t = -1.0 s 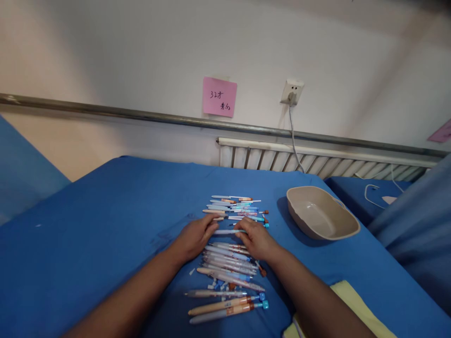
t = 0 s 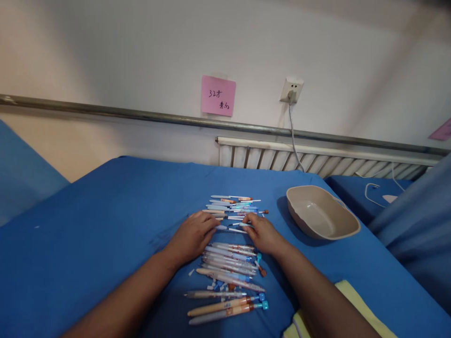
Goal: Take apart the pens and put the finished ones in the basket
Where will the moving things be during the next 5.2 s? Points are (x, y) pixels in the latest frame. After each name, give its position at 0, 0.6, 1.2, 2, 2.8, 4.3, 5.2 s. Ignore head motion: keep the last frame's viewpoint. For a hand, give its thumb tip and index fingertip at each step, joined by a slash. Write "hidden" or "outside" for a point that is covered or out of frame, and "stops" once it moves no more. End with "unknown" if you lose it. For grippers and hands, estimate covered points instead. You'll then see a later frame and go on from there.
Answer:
pale lilac patterned pen: (233, 246) (233, 246) (229, 248) (229, 231) (229, 230) (214, 231) (216, 234)
left hand: (216, 231)/(222, 227) (214, 234)/(223, 225) (219, 241)/(218, 242) (222, 235)/(225, 226) (219, 233)/(225, 221) (202, 217)/(204, 215) (215, 237)/(214, 234)
right hand: (245, 228)/(243, 225) (243, 236)/(240, 231) (241, 252)/(240, 249) (235, 234)/(234, 234) (237, 233)/(235, 233) (246, 230)/(245, 229) (243, 234)/(241, 229)

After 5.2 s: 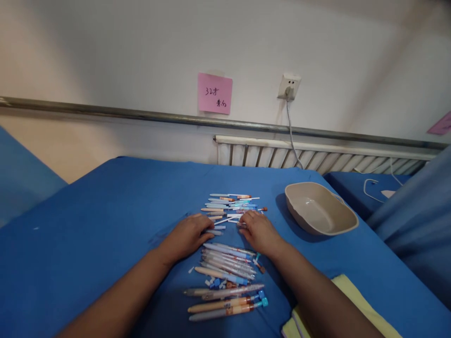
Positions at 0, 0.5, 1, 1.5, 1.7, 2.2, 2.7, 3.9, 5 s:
whitish patterned pen: (234, 249) (229, 245) (230, 234) (228, 232) (229, 234) (228, 232) (226, 232) (216, 223) hidden
light blue pen: (225, 250) (225, 250) (225, 250) (225, 250) (225, 250) (225, 250) (225, 250) (225, 250) (235, 243)
left hand: (214, 235)/(213, 232) (214, 228)/(211, 227) (220, 231)/(219, 234) (219, 230)/(223, 221) (221, 234)/(226, 225) (219, 231)/(225, 225) (219, 227)/(222, 224) (213, 226)/(214, 224) (226, 242)/(229, 238)
right hand: (242, 231)/(240, 227) (238, 247)/(234, 246) (235, 238)/(235, 239) (235, 237)/(234, 237) (234, 236)/(234, 237) (234, 235)/(234, 235) (235, 235)/(236, 236) (253, 232)/(253, 230) (247, 233)/(246, 233)

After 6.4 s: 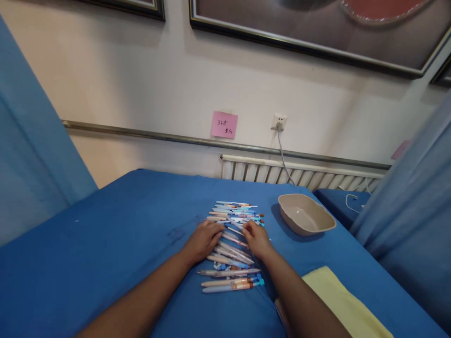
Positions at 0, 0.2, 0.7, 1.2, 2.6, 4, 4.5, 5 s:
light blue pen: (235, 230) (235, 229) (233, 228) (233, 227) (230, 230) (216, 229) hidden hidden
left hand: (223, 235)/(227, 232) (226, 238)/(229, 239) (227, 238)/(225, 243) (226, 235)/(231, 232) (225, 232)/(225, 237) (214, 222)/(215, 222) (218, 227)/(219, 226) (225, 236)/(228, 234)
right hand: (244, 229)/(243, 231) (244, 233)/(242, 233) (241, 233)/(238, 231) (241, 229)/(238, 233) (237, 237)/(238, 240) (249, 233)/(244, 227) (241, 242)/(238, 239) (240, 237)/(235, 237)

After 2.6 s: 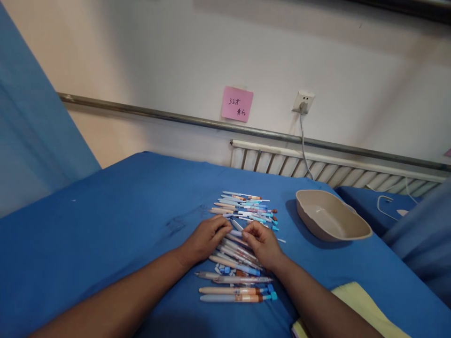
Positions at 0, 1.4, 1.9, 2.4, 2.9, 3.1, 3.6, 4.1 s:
light blue pen: (237, 226) (220, 223) hidden hidden hidden hidden hidden hidden
pale pink patterned pen: hidden (240, 240) (238, 241) (237, 231) (239, 233) (240, 234) (237, 231) (235, 229)
left hand: (230, 228)/(230, 234) (219, 215)/(219, 215) (222, 221)/(224, 220) (231, 233)/(234, 230) (232, 233)/(236, 224) (230, 229)/(234, 220) (231, 232)/(235, 216) (231, 231)/(234, 214)
right hand: (244, 235)/(245, 238) (259, 231)/(252, 223) (249, 241)/(245, 237) (249, 236)/(242, 235) (246, 236)/(244, 238) stops

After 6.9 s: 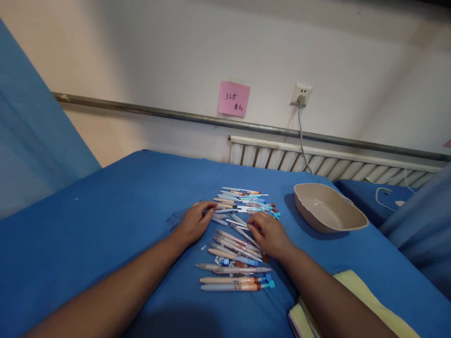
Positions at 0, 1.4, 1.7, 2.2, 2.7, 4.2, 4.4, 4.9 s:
gray-blue patterned pen: (245, 236) (242, 232) (240, 228) (236, 231) (235, 230) (227, 224) stops
left hand: (215, 210)/(219, 207) (213, 221)/(219, 217) (219, 223)/(225, 212) (229, 231)/(234, 219) (228, 231)/(236, 221) (219, 219)/(223, 213) (224, 225)/(228, 215) (224, 221)/(225, 210)
right hand: (251, 227)/(249, 227) (250, 239)/(248, 236) (250, 235)/(245, 230) (244, 235)/(242, 235) (243, 236)/(241, 235) (253, 222)/(252, 221) (250, 225)/(249, 223) (246, 233)/(241, 224)

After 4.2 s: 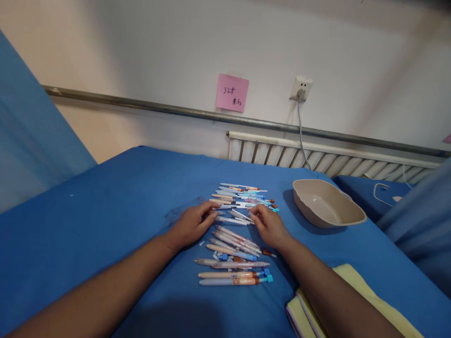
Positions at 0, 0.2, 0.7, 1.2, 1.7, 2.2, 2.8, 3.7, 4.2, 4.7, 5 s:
pale lilac patterned pen: hidden hidden hidden hidden (237, 228) (234, 228) (233, 223) (234, 229) (233, 227) (231, 226) (222, 220)
left hand: (217, 215)/(221, 209) (222, 221)/(226, 211) (222, 217)/(223, 206) (216, 216)/(216, 215) (219, 219)/(221, 217) (218, 220)/(220, 219) (220, 221)/(226, 216) (226, 226)/(232, 217) (229, 232)/(235, 217) (225, 226)/(233, 218) (216, 213)/(222, 209)
right hand: (252, 218)/(250, 217) (248, 221)/(247, 218) (244, 229)/(239, 220) (250, 229)/(243, 223) (247, 227)/(242, 220) (244, 234)/(242, 232) (244, 233)/(240, 229) (241, 233)/(239, 233) (242, 232)/(240, 232) (243, 230)/(242, 231) (247, 225)/(247, 226)

